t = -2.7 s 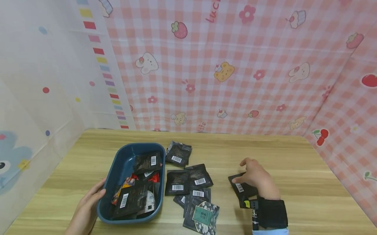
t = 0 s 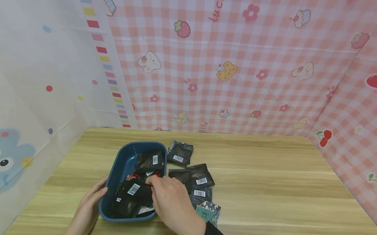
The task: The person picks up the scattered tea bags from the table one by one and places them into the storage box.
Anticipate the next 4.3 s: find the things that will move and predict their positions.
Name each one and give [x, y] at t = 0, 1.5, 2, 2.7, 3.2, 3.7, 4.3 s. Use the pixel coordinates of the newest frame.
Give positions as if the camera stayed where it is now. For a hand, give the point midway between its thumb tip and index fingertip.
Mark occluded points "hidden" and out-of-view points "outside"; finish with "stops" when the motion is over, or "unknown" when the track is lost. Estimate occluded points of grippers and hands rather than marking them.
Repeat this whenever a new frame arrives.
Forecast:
green floral tea bag: [209, 213] [209, 213] [200, 215] [202, 220] [203, 205] [182, 191] [159, 176]
right hand: [150, 182] [168, 222] [195, 225] [198, 227] [201, 211] [193, 189] [167, 172]

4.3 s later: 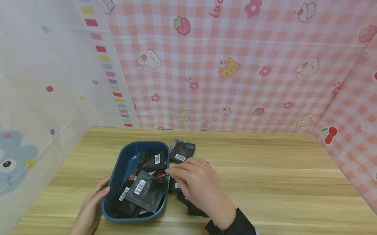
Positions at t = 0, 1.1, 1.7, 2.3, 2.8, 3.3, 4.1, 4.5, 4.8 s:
green floral tea bag: [161, 176] [145, 178] stops
orange and black tea bag: [203, 175] [203, 175] [203, 175] [198, 172] [198, 174] [200, 173] [200, 170] [188, 166] [172, 170]
right hand: [169, 172] [146, 182] [165, 165] [196, 167] [196, 172] [198, 170] [202, 165] [188, 164] [172, 165]

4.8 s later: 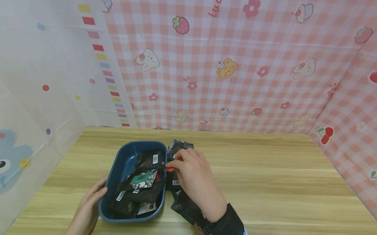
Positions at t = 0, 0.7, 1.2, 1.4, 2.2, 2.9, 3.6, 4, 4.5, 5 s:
orange and black tea bag: [170, 170] [137, 192] [131, 196] [131, 195] [129, 184] stops
black tea bag with barcode: [173, 181] [173, 181] [173, 181] [173, 181] [174, 180] [174, 179] [174, 175] [176, 172] [168, 164] [138, 183]
right hand: [170, 165] [139, 191] [129, 203] [128, 202] [161, 168] [174, 178] [177, 172] [181, 170] [172, 162] [144, 180]

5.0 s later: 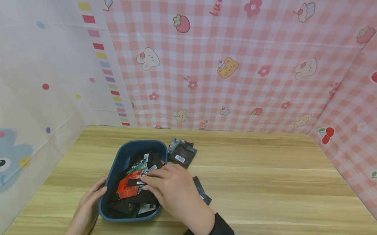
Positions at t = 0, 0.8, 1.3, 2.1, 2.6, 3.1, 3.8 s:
black tea bag with barcode: [138, 182] [134, 191] [130, 192] [126, 194] stops
black and red tea bag: [204, 198] [204, 198] [204, 198] [204, 198] [191, 208] [191, 212] [189, 220]
right hand: [144, 180] [135, 198] [136, 196] [179, 177] [188, 189] [190, 185] [190, 192]

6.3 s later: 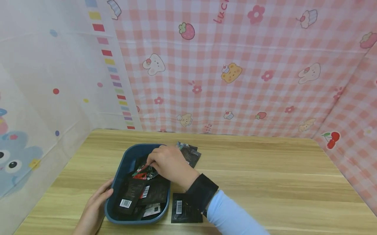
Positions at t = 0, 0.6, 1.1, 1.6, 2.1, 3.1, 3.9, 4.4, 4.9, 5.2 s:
black tea bag with barcode: [192, 157] [192, 157] [180, 157] [181, 159] [178, 146] [156, 171] [160, 161] stops
green and silver patterned tea bag: [183, 146] [183, 146] [183, 146] [183, 146] [183, 146] [183, 146] [184, 151] [184, 153] [184, 159] [186, 149]
right hand: [150, 161] [161, 150] [178, 152] [179, 156] [174, 145] [146, 172] [181, 151] [184, 156] [187, 160] [189, 151]

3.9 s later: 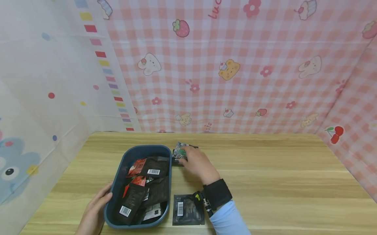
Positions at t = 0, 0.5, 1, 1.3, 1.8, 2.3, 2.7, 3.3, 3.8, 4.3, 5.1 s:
green and silver patterned tea bag: [181, 152] [182, 154] [182, 160] [184, 150] [143, 168] [140, 175] stops
black tea bag with barcode: [177, 163] [177, 163] [177, 163] [177, 163] [177, 163] [177, 163] [178, 166] [180, 168] [180, 160] [156, 158] [126, 189]
right hand: [180, 151] [184, 156] [186, 160] [188, 152] [151, 165] [145, 175] [167, 157] [183, 168] [186, 157] [164, 154] [140, 185]

